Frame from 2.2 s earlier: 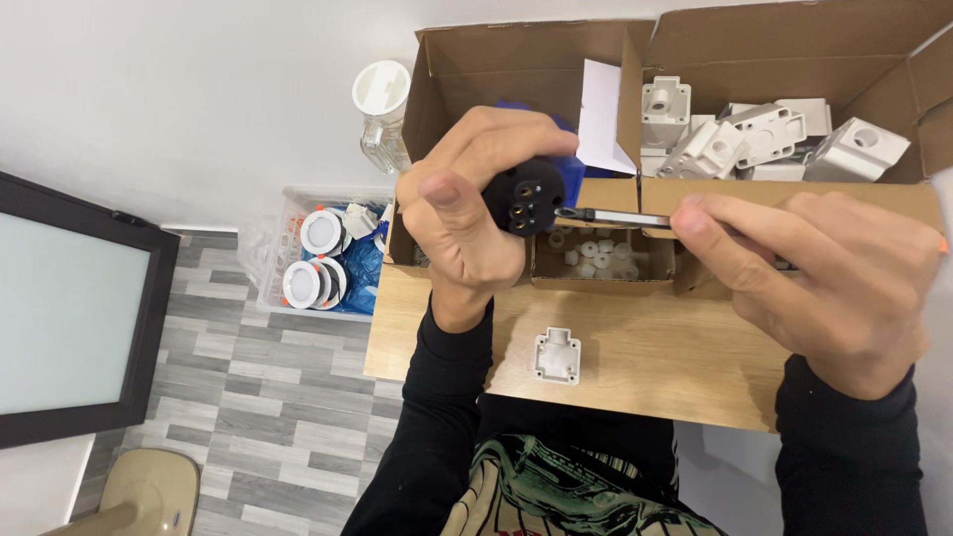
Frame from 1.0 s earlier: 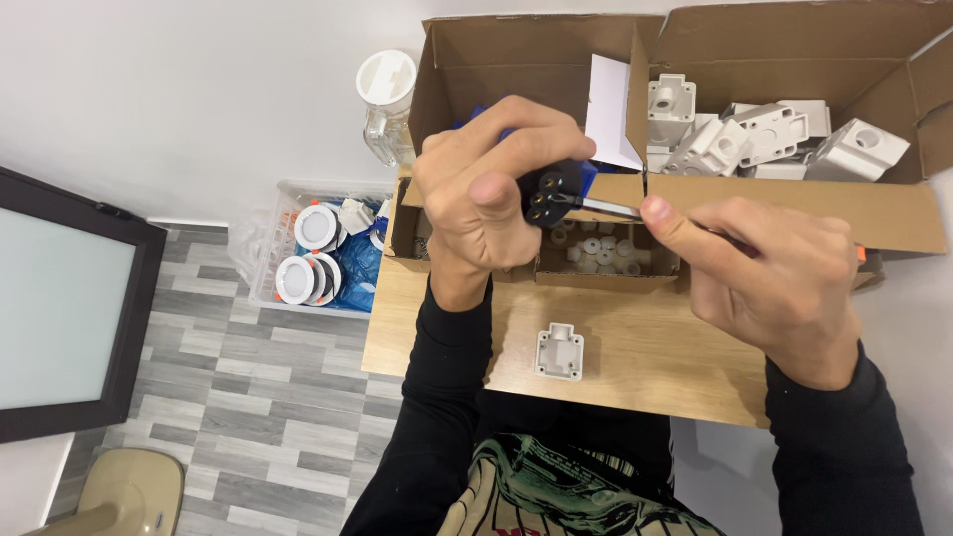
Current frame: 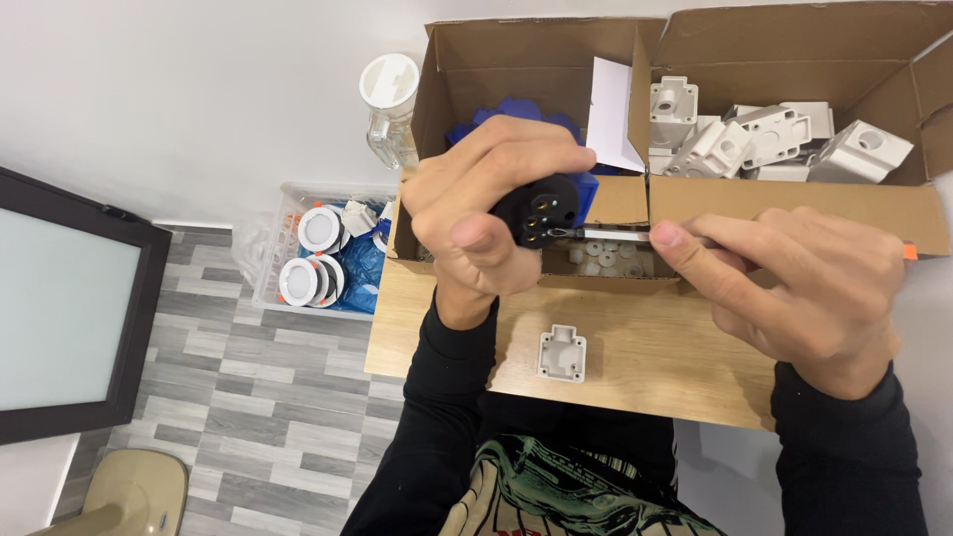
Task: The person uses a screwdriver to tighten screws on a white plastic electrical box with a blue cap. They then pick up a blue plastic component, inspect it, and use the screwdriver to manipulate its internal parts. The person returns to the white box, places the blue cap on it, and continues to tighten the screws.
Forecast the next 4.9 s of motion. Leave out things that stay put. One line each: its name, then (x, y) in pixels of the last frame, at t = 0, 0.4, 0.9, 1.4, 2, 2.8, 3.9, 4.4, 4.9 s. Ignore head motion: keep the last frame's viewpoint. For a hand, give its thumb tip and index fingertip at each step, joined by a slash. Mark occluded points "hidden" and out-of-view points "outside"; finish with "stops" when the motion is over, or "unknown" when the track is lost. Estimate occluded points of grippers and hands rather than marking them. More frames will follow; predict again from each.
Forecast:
orange-handled screwdriver: (730, 241) (740, 233) (719, 215) (863, 126) (811, 158) (733, 247) (867, 148) (863, 137) (867, 152)
blue flip-lid socket with black back: (546, 207) (556, 178) (550, 157) (505, 49) (591, 68) (655, 166) (668, 177) (663, 172) (657, 178)
left hand: (465, 229)/(584, 161) (494, 149)/(583, 147) (501, 169)/(571, 138) (551, 62)/outside (576, 85)/(613, 15) (631, 110)/(714, 108) (633, 105)/(719, 146) (634, 100)/(718, 141) (631, 108)/(713, 149)
right hand: (707, 217)/(658, 232) (717, 218)/(648, 205) (726, 178)/(637, 188) (851, 116)/(863, 82) (766, 111)/(803, 71) (634, 219)/(683, 151) (848, 92)/(745, 154) (841, 94)/(751, 164) (846, 111)/(761, 180)

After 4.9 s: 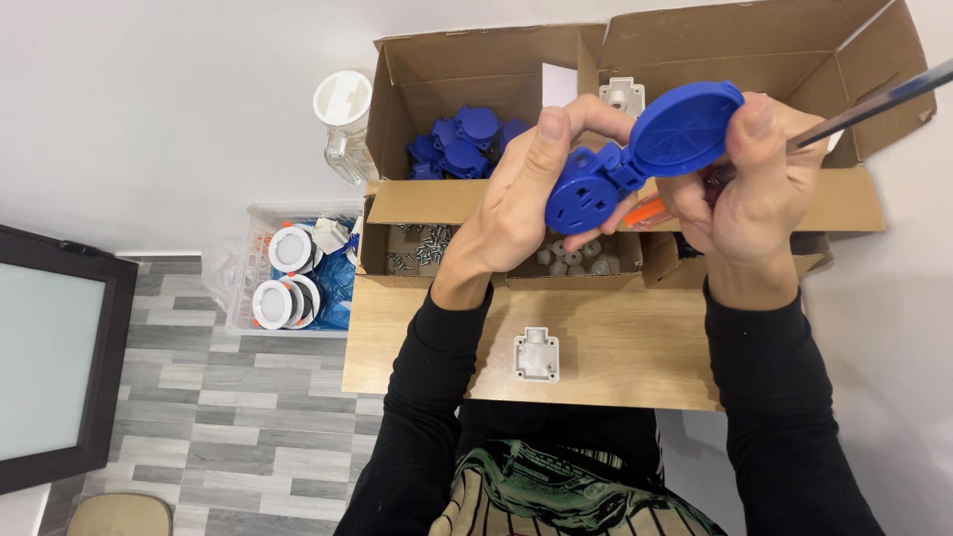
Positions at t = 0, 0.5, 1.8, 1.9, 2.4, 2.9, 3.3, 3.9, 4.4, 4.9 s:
orange-handled screwdriver: (789, 144) (782, 177) (713, 240) (745, 228) (711, 219) (738, 215) (780, 229) (704, 226) (560, 352) (560, 345)
blue flip-lid socket with black back: (599, 182) (591, 180) (567, 165) (566, 174) (574, 190) (592, 180) (621, 183) (541, 136) (484, 129) (489, 134)
left hand: (558, 118)/(647, 151) (558, 118)/(638, 143) (556, 196)/(599, 103) (570, 209)/(606, 117) (580, 213)/(597, 148) (589, 213)/(606, 129) (625, 251)/(608, 115) (561, 164)/(555, 66) (499, 144)/(477, 110) (510, 115)/(497, 113)
right hand: (763, 108)/(700, 175) (742, 165)/(669, 161) (591, 242)/(630, 158) (623, 230)/(654, 144) (605, 208)/(628, 144) (634, 182)/(659, 134) (669, 164)/(687, 139) (612, 190)/(626, 138) (529, 382)/(529, 356) (535, 401)/(524, 333)

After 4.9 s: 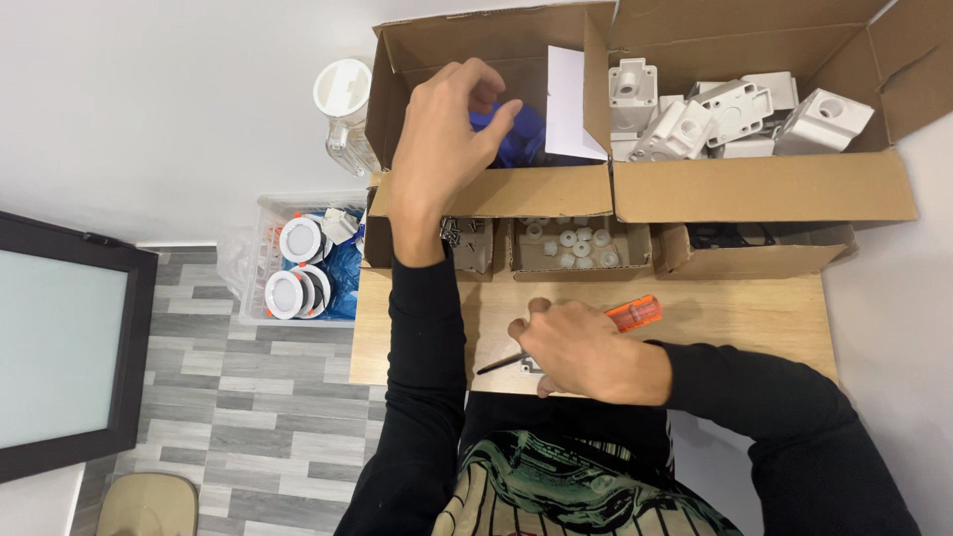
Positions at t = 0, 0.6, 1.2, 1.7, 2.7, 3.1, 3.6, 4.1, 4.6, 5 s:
orange-handled screwdriver: (569, 339) (659, 281) (736, 271) (727, 288) (722, 291) (721, 291) (722, 293) (719, 294) (720, 278) (745, 244)
white plastic electrical box: (539, 351) (580, 232) (641, 197) (640, 217) (631, 223) (629, 222) (630, 227) (626, 230) (627, 209) (635, 190)
left hand: (514, 104)/(501, 102) (555, 146)/(565, 111) (606, 248)/(619, 87) (597, 272)/(641, 110) (589, 271)/(631, 97) (587, 270)/(627, 98) (585, 279)/(638, 119) (576, 293)/(639, 122) (605, 287)/(639, 114) (616, 263)/(649, 118)
right hand: (543, 396)/(532, 327) (593, 289)/(588, 202) (636, 221)/(695, 157) (624, 250)/(678, 176) (630, 260)/(682, 165) (619, 262)/(682, 164) (623, 256)/(679, 166) (631, 260)/(678, 169) (603, 256)/(661, 132) (638, 241)/(667, 123)

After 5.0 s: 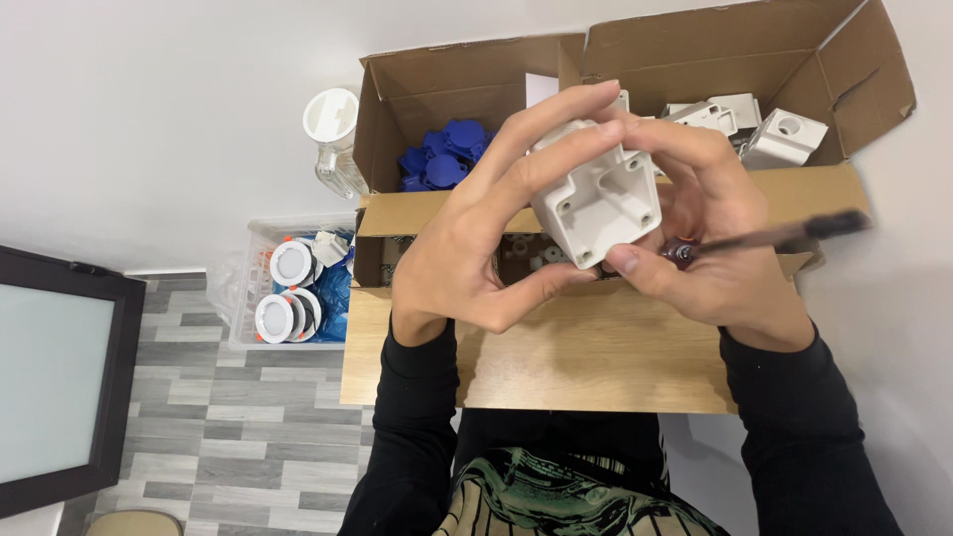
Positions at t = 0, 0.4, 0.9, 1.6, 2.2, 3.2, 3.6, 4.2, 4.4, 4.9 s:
orange-handled screwdriver: (707, 247) (706, 226) (705, 215) (699, 204) (694, 196) (690, 199) (683, 207) (680, 208) stops
white plastic electrical box: (596, 197) (586, 194) (584, 190) (578, 191) (574, 192) (573, 192) (574, 192) (571, 187) stops
left hand: (589, 267)/(609, 134) (588, 255)/(616, 147) (588, 249)/(618, 146) (587, 237)/(616, 160) (581, 237)/(615, 158) (576, 244)/(613, 154) (582, 246)/(612, 151) (583, 239)/(610, 145) (582, 240)/(610, 140) (574, 234)/(609, 141)
right hand: (611, 248)/(630, 139) (596, 251)/(621, 142) (592, 247)/(615, 142) (587, 248)/(609, 147) (575, 252)/(607, 164) (574, 248)/(602, 162) (574, 246)/(603, 156) (570, 243)/(600, 154) (568, 245)/(600, 150) (570, 236)/(596, 151)

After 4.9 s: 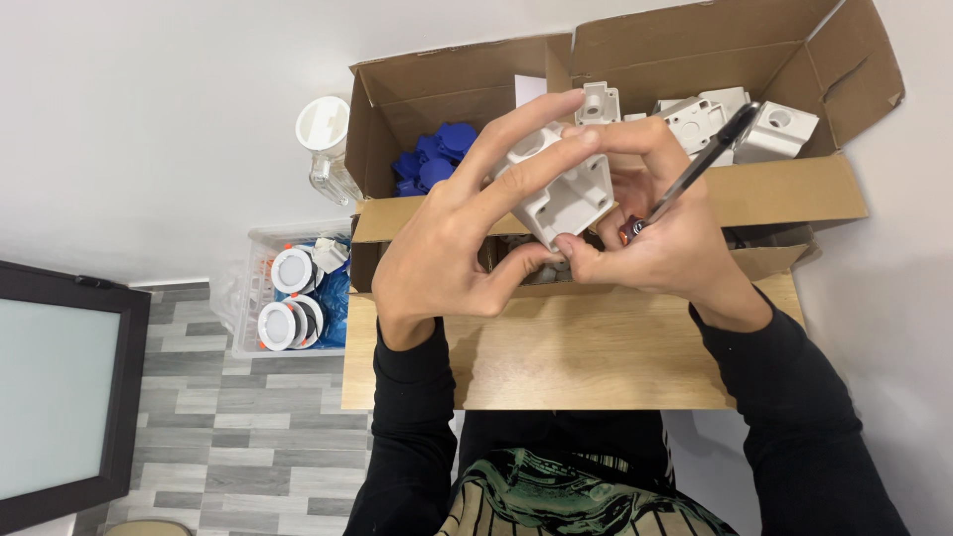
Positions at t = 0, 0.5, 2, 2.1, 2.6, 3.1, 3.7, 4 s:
orange-handled screwdriver: (660, 207) (657, 206) (847, 148) (823, 139) (736, 105) (712, 101) (735, 127) (726, 135)
white plastic electrical box: (552, 185) (553, 185) (554, 147) (574, 148) (660, 61) (659, 88) stops
left hand: (558, 235)/(588, 142) (560, 234)/(585, 141) (586, 207)/(538, 109) (586, 189)/(561, 117) (609, 133)/(598, 74) (559, 117)/(562, 98) (536, 119)/(538, 112) (540, 122)/(542, 115)
right hand: (559, 236)/(579, 151) (554, 242)/(579, 152) (704, 139)/(746, 95) (680, 136)/(704, 94) (640, 94)/(674, 10) (627, 110)/(655, 63) (677, 137)/(689, 99) (667, 156)/(690, 101)

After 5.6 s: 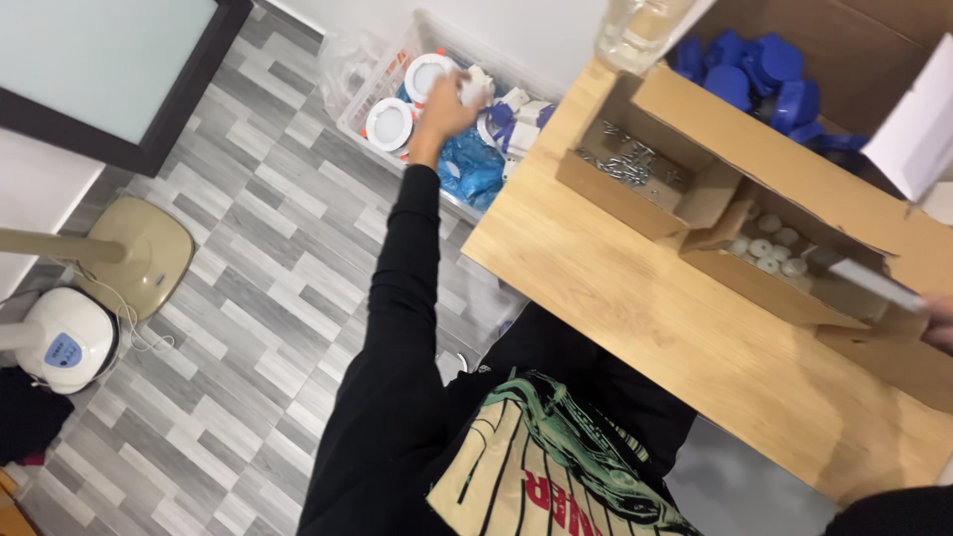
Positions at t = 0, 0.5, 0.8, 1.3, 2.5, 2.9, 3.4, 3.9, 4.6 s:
orange-handled screwdriver: (926, 308) (828, 379) (850, 383) (857, 378) (890, 386) stops
assembled white box with blue cap: hidden hidden (540, 157) (489, 131) (741, 359) (740, 354) (729, 355) (733, 348) (736, 347)
left hand: (492, 94)/(472, 80) (550, 177)/(515, 152) (557, 162)/(521, 138) (507, 146)/(481, 128) (721, 383)/(760, 329) (745, 381)/(788, 372) (756, 378)/(771, 360) (735, 365)/(759, 354) (752, 366)/(748, 349)
right hand: (889, 309)/(874, 312) (803, 353)/(794, 341) (838, 365)/(821, 351) (847, 364)/(828, 358) (703, 364)/(753, 323) (690, 360)/(739, 320) (693, 360)/(744, 321) stops

